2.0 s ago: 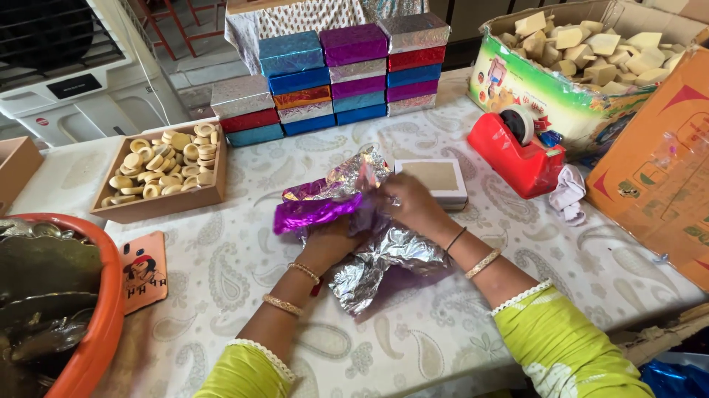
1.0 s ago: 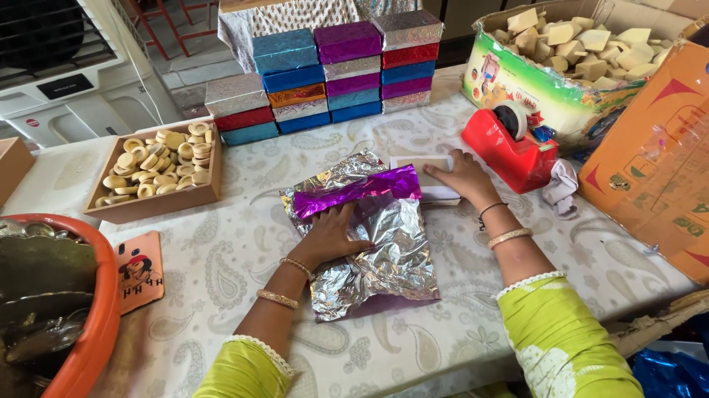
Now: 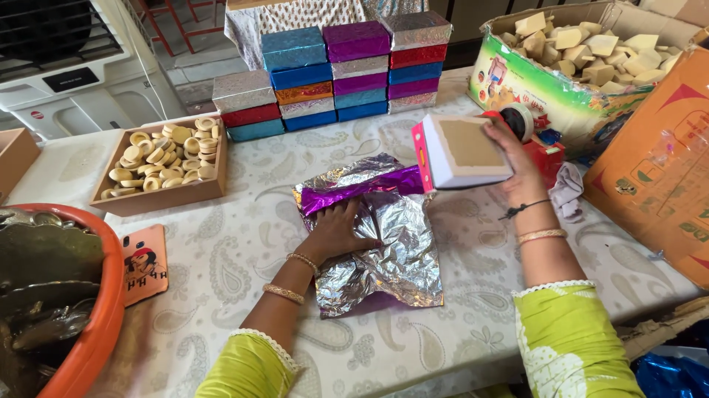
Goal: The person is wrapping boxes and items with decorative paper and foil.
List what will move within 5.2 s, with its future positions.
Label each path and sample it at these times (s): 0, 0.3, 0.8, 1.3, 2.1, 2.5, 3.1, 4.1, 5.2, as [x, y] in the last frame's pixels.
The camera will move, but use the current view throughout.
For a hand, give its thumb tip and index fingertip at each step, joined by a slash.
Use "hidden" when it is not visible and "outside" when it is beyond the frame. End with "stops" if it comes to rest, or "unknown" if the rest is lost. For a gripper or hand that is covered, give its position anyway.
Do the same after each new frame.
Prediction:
purple and silver foil sheet: [373, 241] [374, 259] [369, 252] [367, 251] [368, 250] [368, 245] [366, 245] [366, 241] [362, 226]
small white cardboard box: [465, 151] [370, 218] [374, 207] [367, 215] [366, 214] [367, 210] [366, 210] [366, 225] hidden
left hand: [380, 248]/[356, 193] [364, 236]/[356, 204] [327, 191]/[325, 172] [348, 201]/[338, 183] [347, 245]/[348, 184] [348, 240]/[346, 180] [328, 189]/[297, 155] [335, 210]/[343, 201] [350, 229]/[344, 210]
right hand: [488, 128]/[484, 121] [383, 189]/[379, 179] [392, 182]/[386, 180] [384, 191]/[387, 184] [383, 189]/[388, 188] [408, 177]/[419, 151] [398, 180]/[398, 178] [421, 218]/[409, 209] [382, 231]/[379, 221]

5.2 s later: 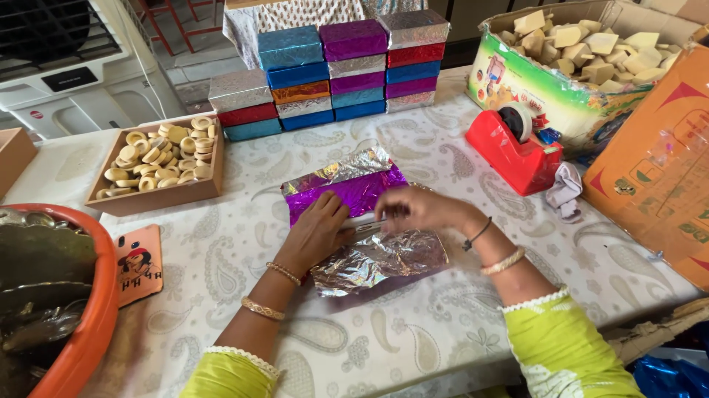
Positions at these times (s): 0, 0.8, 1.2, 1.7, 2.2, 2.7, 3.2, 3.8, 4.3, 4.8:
purple and silver foil sheet: [363, 230] [353, 220] [350, 217] [352, 215] [346, 202] [360, 212] stops
left hand: [352, 233]/[345, 214] [345, 229]/[341, 214] [331, 213]/[336, 191] [298, 218]/[299, 200] [375, 223]/[378, 214] [363, 209]/[359, 196] stops
right hand: [384, 235]/[381, 225] [373, 201]/[372, 195] [353, 186]/[362, 184] [351, 190]/[361, 181] [352, 193]/[362, 184] [383, 195]/[378, 181] [399, 189]/[392, 174] [416, 181]/[407, 171] [421, 216]/[418, 213] [402, 203]/[388, 185]

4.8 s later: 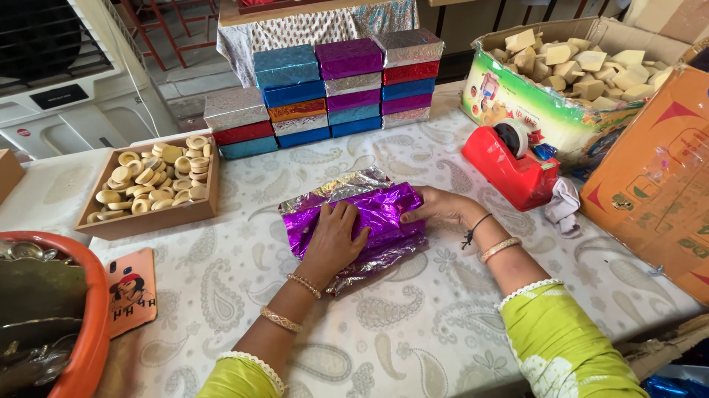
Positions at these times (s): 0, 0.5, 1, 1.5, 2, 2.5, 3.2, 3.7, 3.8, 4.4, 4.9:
left hand: [368, 230]/[354, 214] [367, 230]/[356, 213] [367, 229]/[355, 213] [367, 229]/[354, 211] [365, 228]/[352, 206] [366, 228]/[350, 203] [367, 230]/[341, 198] [367, 230]/[340, 195] [367, 231]/[340, 198] [349, 216]/[342, 208] [347, 216]/[343, 209]
right hand: [401, 221]/[387, 202] [393, 215]/[386, 200] [391, 214]/[394, 204] [392, 213]/[397, 202] [393, 209]/[394, 198] [396, 195]/[400, 194] [363, 205]/[362, 196] [363, 210]/[349, 197] [362, 208]/[349, 195] [357, 199]/[363, 195] [357, 214]/[361, 203]

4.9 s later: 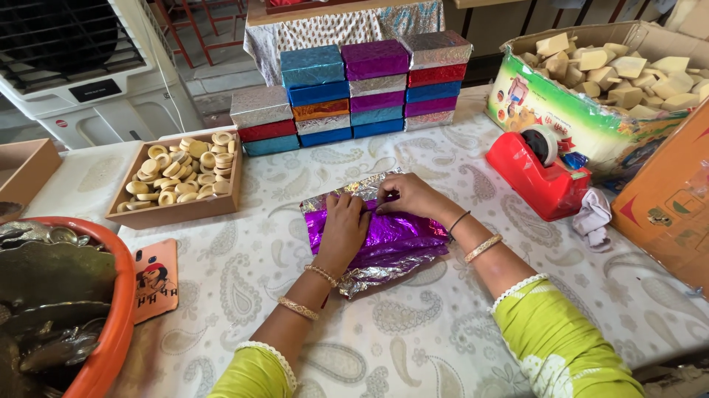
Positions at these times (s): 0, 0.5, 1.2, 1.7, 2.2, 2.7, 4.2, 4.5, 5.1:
purple and silver foil sheet: [377, 241] [375, 239] [376, 237] [375, 239] [378, 236] [380, 235] [378, 244] [373, 231] [349, 197]
red and silver foil scrap: [352, 189] [352, 189] [352, 189] [364, 190] [364, 188] [364, 188] [399, 190] [401, 191] [409, 215]
left hand: [367, 214]/[363, 208] [362, 209]/[363, 204] [356, 209]/[363, 202] [359, 210]/[364, 204] [359, 211]/[366, 204] [344, 198]/[345, 192] [389, 245]/[389, 195] [382, 230]/[372, 192] [346, 177]/[335, 162]
right hand: [377, 213]/[381, 202] [376, 209]/[380, 201] [376, 204]/[379, 193] [377, 196]/[380, 188] [378, 202]/[384, 193] [384, 204]/[386, 196] [405, 190]/[398, 190] [404, 185]/[398, 189] [413, 204]/[407, 189]

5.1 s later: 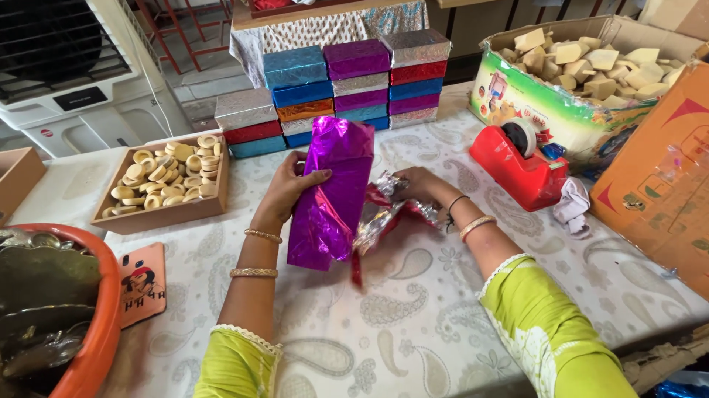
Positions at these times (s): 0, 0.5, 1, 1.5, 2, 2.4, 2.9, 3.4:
purple and silver foil sheet: [332, 193] [342, 210] [335, 216] [338, 215] [340, 214] [340, 214] [345, 207] [351, 201]
red and silver foil scrap: [393, 210] [409, 211] [394, 214] [564, 79] outside outside hidden hidden
left hand: [328, 173]/[317, 159] [335, 188]/[327, 184] [329, 190]/[326, 190] [332, 190]/[327, 191] [335, 190]/[328, 190] [334, 189]/[327, 190] [341, 187]/[332, 187] [343, 181]/[332, 182]
right hand: [399, 199]/[392, 185] [395, 192]/[409, 177] [389, 205]/[390, 197] [573, 77]/[592, 59] outside outside unknown

